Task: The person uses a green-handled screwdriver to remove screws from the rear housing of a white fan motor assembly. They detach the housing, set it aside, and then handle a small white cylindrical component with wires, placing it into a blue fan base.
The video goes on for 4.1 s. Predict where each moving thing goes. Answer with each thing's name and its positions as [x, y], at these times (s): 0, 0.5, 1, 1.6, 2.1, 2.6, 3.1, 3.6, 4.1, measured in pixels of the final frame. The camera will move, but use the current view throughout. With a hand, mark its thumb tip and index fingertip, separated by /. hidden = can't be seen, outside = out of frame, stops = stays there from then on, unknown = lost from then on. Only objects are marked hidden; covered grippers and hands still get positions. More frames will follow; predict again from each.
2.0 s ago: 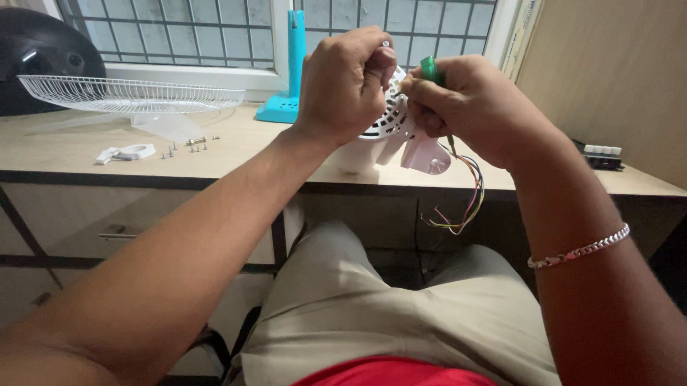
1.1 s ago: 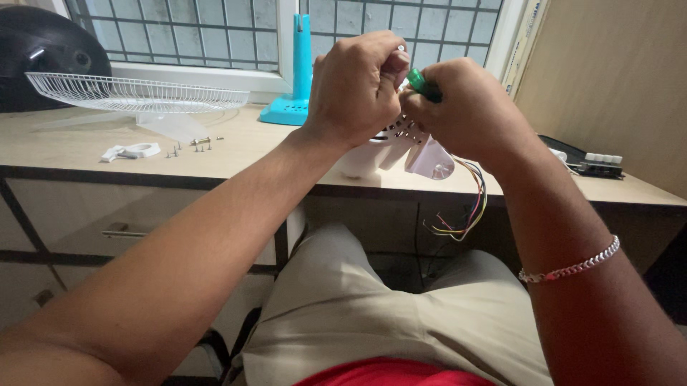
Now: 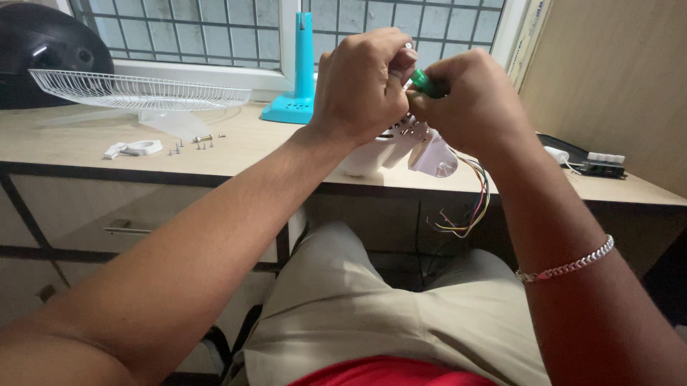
green-handled screwdriver: [428, 87] [494, 67] [467, 50] [461, 55] [439, 55] [440, 52] [435, 42] stops
left hand: [396, 62]/[400, 70] [391, 60]/[397, 76] [389, 64]/[397, 79] [394, 61]/[401, 77] [407, 57]/[405, 72] [405, 56]/[403, 72] [408, 56]/[405, 72] [402, 52]/[401, 69] [397, 58]/[400, 71]
right hand: [411, 101]/[420, 101] [497, 15]/[474, 27] [470, 27]/[476, 22] [449, 49]/outside [458, 16]/[445, 0] [455, 17]/outside outside [439, 3]/outside outside

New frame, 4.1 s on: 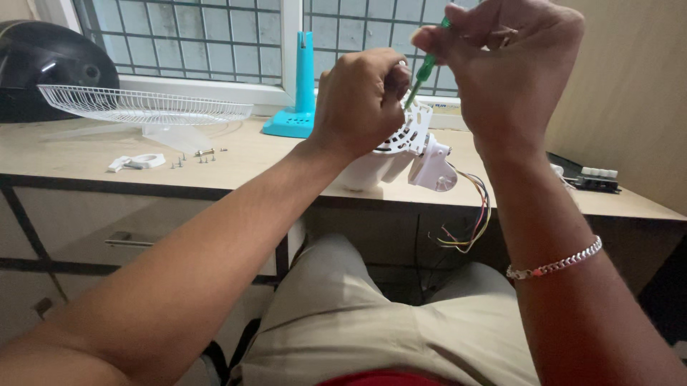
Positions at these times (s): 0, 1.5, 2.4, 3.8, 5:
green-handled screwdriver: [428, 63] [419, 52] [426, 56] [449, 74] [443, 60]
white fan motor assembly: [394, 146] [388, 142] [389, 143] [348, 135] [369, 144]
left hand: [394, 78]/[397, 90] [383, 69]/[392, 82] [383, 71]/[394, 81] [369, 43]/[362, 69] [391, 63]/[392, 84]
right hand: [422, 22]/[446, 22] [415, 17]/[426, 10] [412, 26]/[436, 13] [450, 38]/[454, 31] [443, 41]/outside

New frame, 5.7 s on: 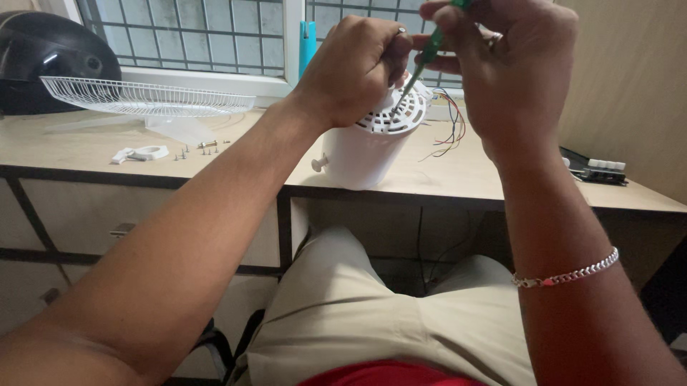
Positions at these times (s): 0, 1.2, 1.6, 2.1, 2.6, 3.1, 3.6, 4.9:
green-handled screwdriver: [430, 50] [427, 49] [430, 45] [436, 44] [433, 44] [431, 46] [432, 49] [417, 46]
right hand: [450, 15]/outside [442, 4]/outside outside outside outside [438, 8]/outside [431, 12]/outside [419, 15]/outside

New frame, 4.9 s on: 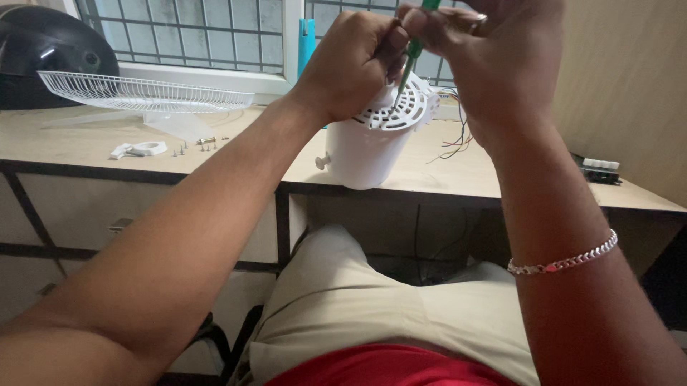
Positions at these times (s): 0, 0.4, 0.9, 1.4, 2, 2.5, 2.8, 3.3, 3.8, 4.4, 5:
green-handled screwdriver: [414, 49] [420, 50] [516, 56] [533, 119] [476, 117] [467, 103] [447, 111] [444, 129] [429, 132] [421, 137] [407, 151]
white fan motor assembly: [374, 133] [374, 134] [372, 130] [343, 119] [374, 125] [361, 133] [354, 133] stops
left hand: [401, 39]/[394, 69] [396, 42]/[391, 69] [407, 43]/[399, 63] [336, 42]/[344, 51] [357, 113]/[377, 119] [347, 150]/[363, 150] [298, 101]/[302, 88] [223, 145]/[215, 131] [240, 119]/[240, 114] [290, 113]/[294, 116] [360, 123]/[357, 155]
right hand: [417, 19]/outside [417, 14]/outside [529, 4]/[530, 23] [592, 63]/[539, 100] [512, 80]/[474, 118] [457, 81]/[450, 108] [461, 94]/[428, 116] [447, 117]/[434, 134] [430, 119]/[422, 138] [417, 121]/[413, 140] [389, 141]/[397, 147]

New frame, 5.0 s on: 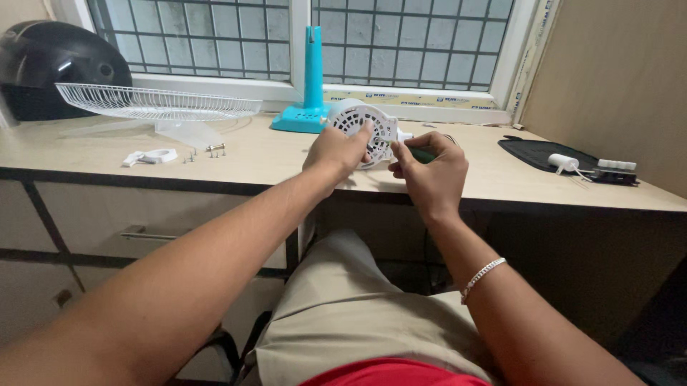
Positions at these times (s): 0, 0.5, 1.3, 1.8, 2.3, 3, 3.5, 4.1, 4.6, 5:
green-handled screwdriver: [413, 151] [410, 153] [405, 154] [410, 151] [408, 153] [403, 152] stops

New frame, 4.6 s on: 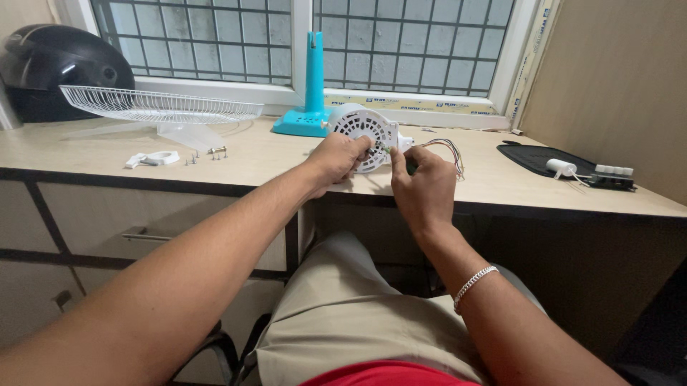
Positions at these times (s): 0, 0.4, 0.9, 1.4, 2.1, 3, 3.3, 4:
green-handled screwdriver: [403, 158] [403, 157] [402, 153] [398, 154] [401, 157] [387, 133] [382, 138] [385, 141]
right hand: [392, 149]/[398, 160] [389, 156]/[407, 156] [397, 146]/[406, 163] [393, 145]/[400, 163] [386, 154]/[399, 159] [378, 142]/[383, 130] [384, 147]/[384, 139] [383, 142]/[383, 136]

